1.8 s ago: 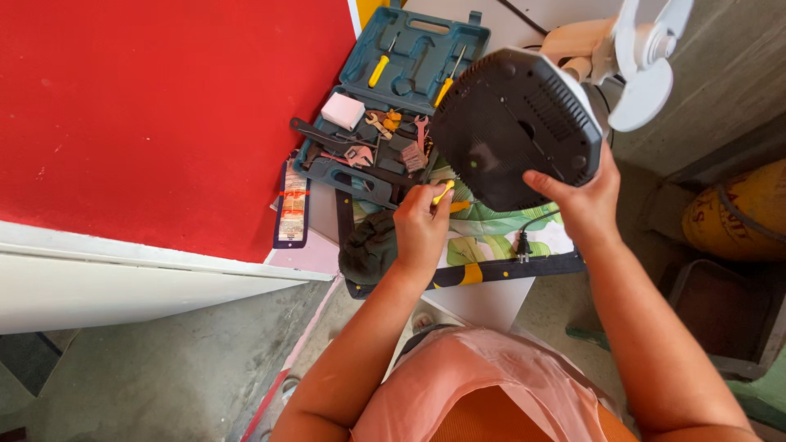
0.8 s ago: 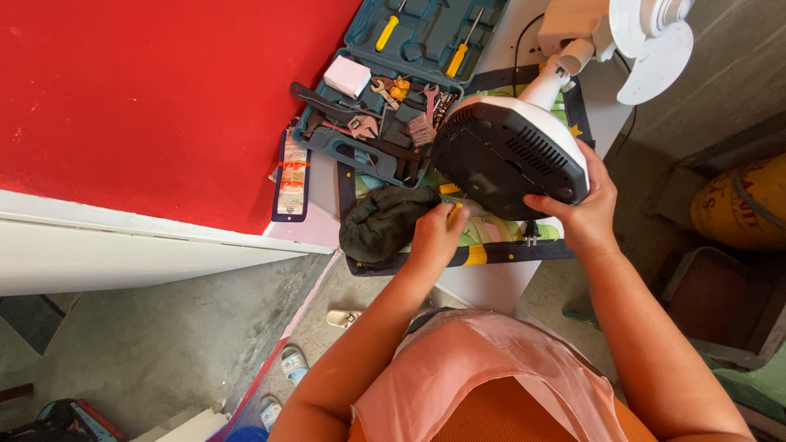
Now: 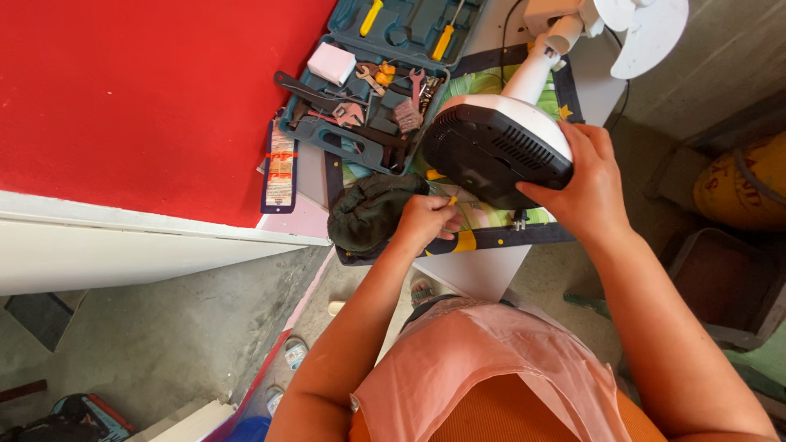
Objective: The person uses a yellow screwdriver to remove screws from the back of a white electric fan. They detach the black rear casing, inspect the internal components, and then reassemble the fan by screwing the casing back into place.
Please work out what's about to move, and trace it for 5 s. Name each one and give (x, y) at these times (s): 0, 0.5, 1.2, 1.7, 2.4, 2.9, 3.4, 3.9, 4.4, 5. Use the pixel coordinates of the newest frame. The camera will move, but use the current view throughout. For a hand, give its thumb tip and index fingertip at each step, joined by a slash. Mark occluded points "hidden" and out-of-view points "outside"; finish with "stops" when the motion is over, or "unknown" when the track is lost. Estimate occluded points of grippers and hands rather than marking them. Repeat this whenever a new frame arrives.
small yellow screwdriver: (452, 201) (454, 208) (454, 208) (459, 206) (457, 207) (462, 202) (462, 199) (458, 203) (455, 198) (441, 189)
dark green cloth: (370, 212) (358, 215) (333, 209) (346, 199) stops
left hand: (455, 205)/(459, 207) (400, 208)/(408, 183) (390, 194)/(385, 179) (453, 206)/(464, 218) (457, 206)/(460, 201) (458, 203)/(462, 212) (469, 204)/(458, 195) (461, 211)/(453, 207) (453, 202)/(452, 195) (451, 188)/(442, 181)
right hand: (524, 186)/(555, 122) (523, 178)/(545, 116) (526, 174)/(554, 121) (525, 175)/(552, 118) (525, 174)/(552, 119) (532, 173)/(556, 113) (530, 173)/(554, 115) (540, 76)/(537, 100) (521, 67)/(528, 56) (529, 41)/(541, 16)

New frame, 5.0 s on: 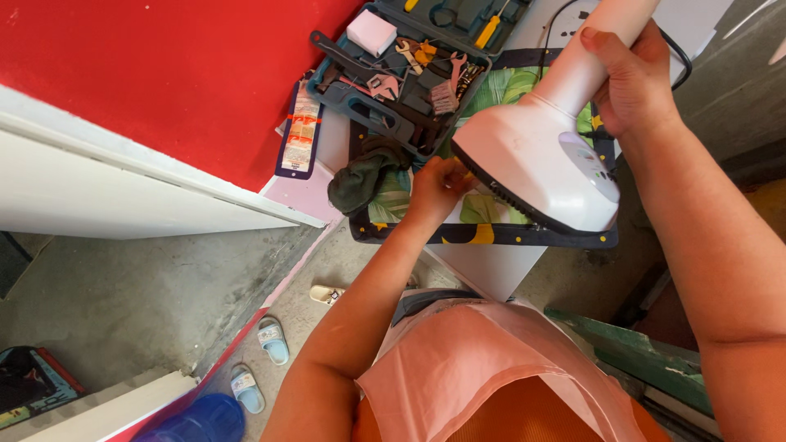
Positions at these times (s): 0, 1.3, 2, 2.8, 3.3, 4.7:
white electric fan with black base: (555, 110) (553, 107) (541, 109) (554, 106) (570, 102) (589, 83)
small yellow screwdriver: (464, 179) (459, 168) (454, 185) (464, 179) (482, 178) (513, 168)
left hand: (472, 181)/(463, 173) (460, 172)/(466, 176) (459, 183)/(466, 184) (475, 188)/(460, 178) (494, 177)/(502, 171) (505, 181)/(519, 169)
right hand: (591, 36)/(603, 15) (601, 34)/(597, 25) (580, 31)/(564, 29) (600, 32)/(579, 28) (615, 22)/(604, 9) (549, 122)/(566, 69)

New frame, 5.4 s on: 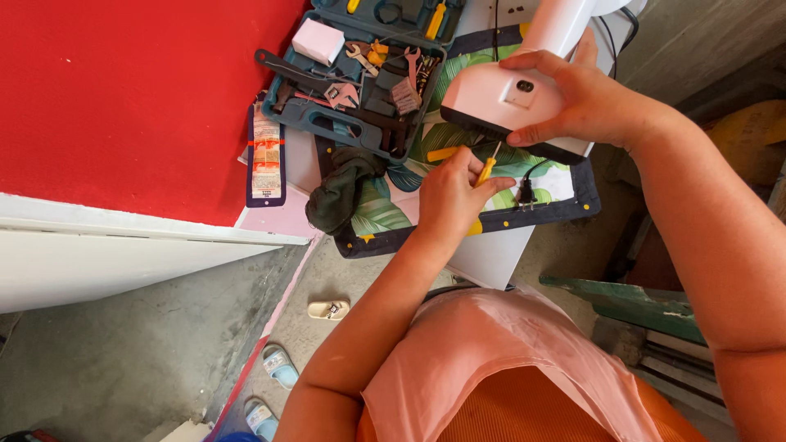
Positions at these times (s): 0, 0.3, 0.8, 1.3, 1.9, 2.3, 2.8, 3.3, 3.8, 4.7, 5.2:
small yellow screwdriver: (488, 168) (487, 163) (482, 161) (477, 159) (469, 174) (472, 175) (444, 197) (423, 191) (418, 193) (407, 197) (407, 197)
large yellow screwdriver: (451, 152) (451, 152) (451, 152) (451, 152) (451, 152) (451, 152) (451, 152) (451, 152) (459, 151) (449, 175) (466, 155)
left hand: (512, 182)/(478, 174) (483, 177)/(492, 172) (477, 166)/(493, 164) (478, 173)/(464, 178) (473, 186)/(459, 199) (465, 172)/(495, 177) (447, 209)/(443, 195) (424, 197)/(424, 184) (446, 168)/(450, 158) (451, 191)/(449, 182) (466, 164)/(477, 162)
right hand: (518, 148)/(504, 64) (516, 144)/(508, 59) (513, 141)/(508, 60) (512, 144)/(511, 55) (500, 157)/(492, 75) (504, 152)/(495, 71) (508, 127)/(512, 55) (515, 127)/(519, 52) (521, 122)/(527, 49) (518, 118)/(521, 50) (515, 127)/(519, 50)

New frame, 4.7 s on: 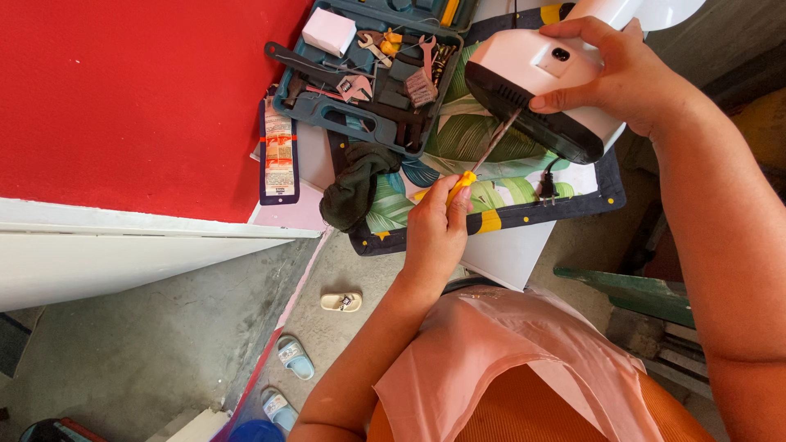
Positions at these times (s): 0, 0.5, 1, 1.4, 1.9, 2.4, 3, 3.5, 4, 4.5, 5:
white electric fan with black base: (571, 49) (565, 52) (569, 51) (574, 51) (576, 51) (568, 57) (564, 56) (572, 57) (575, 74) (569, 68) (560, 81)
large yellow screwdriver: (468, 178) (484, 156) (490, 150) (486, 164) (485, 155) (487, 172) (476, 161) (428, 192) (401, 196) stops
left hand: (467, 189)/(464, 179) (482, 160)/(494, 157) (494, 155)/(501, 156) (475, 155)/(504, 164) (499, 159)/(489, 155) (484, 157)/(504, 178) (492, 160)/(492, 157) (438, 194)/(425, 187) (499, 110)/(470, 70) (479, 119)/(460, 85) (482, 127)/(462, 93)
right hand: (539, 111)/(544, 36) (536, 120)/(541, 37) (539, 122)/(546, 39) (541, 120)/(550, 38) (546, 117)/(553, 37) (534, 131)/(541, 46) (535, 128)/(541, 44) (537, 125)/(547, 39) (606, 41)/(639, 25) (558, 68)/(616, 5) (546, 84)/(606, 15)

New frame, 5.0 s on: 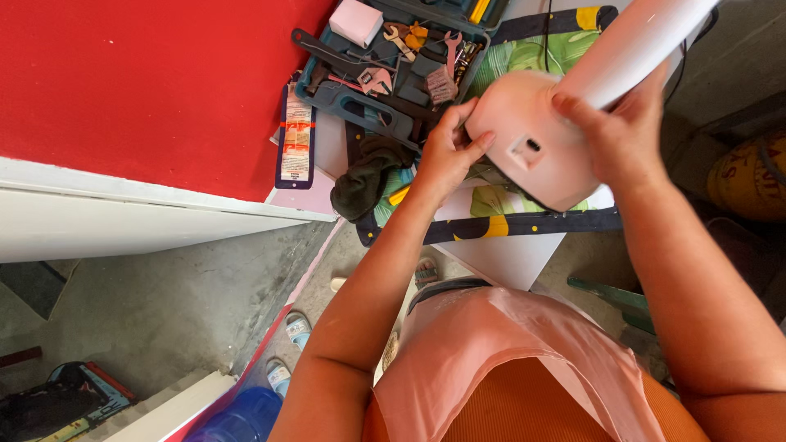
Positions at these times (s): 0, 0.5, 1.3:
white electric fan with black base: (577, 96) (577, 85) (601, 74)
small yellow screwdriver: (400, 190) (400, 190) (413, 179)
left hand: (494, 135)/(479, 98) (502, 129)/(480, 94) (432, 185)/(427, 180)
right hand: (562, 98)/(631, 33) (574, 88)/(628, 30) (619, 51)/(644, 16)

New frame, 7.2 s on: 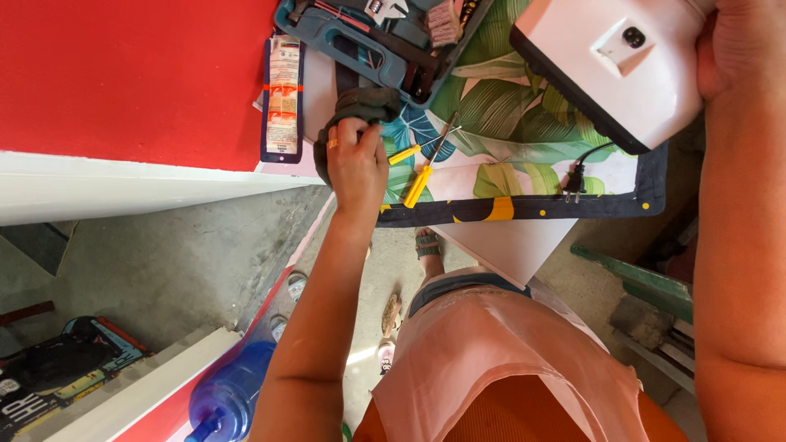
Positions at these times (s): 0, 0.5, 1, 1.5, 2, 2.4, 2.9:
white electric fan with black base: hidden hidden hidden (638, 23) (646, 6) (647, 8) (644, 18)
large yellow screwdriver: (422, 178) (422, 178) (441, 163) (435, 166) (500, 164) (501, 161) (524, 146)
left hand: (377, 138)/(377, 128) (396, 117)/(389, 119) (460, 155)/(454, 144) (448, 161)/(441, 152) (520, 157)/(519, 138) (524, 155)/(524, 136) (545, 144)/(544, 126)

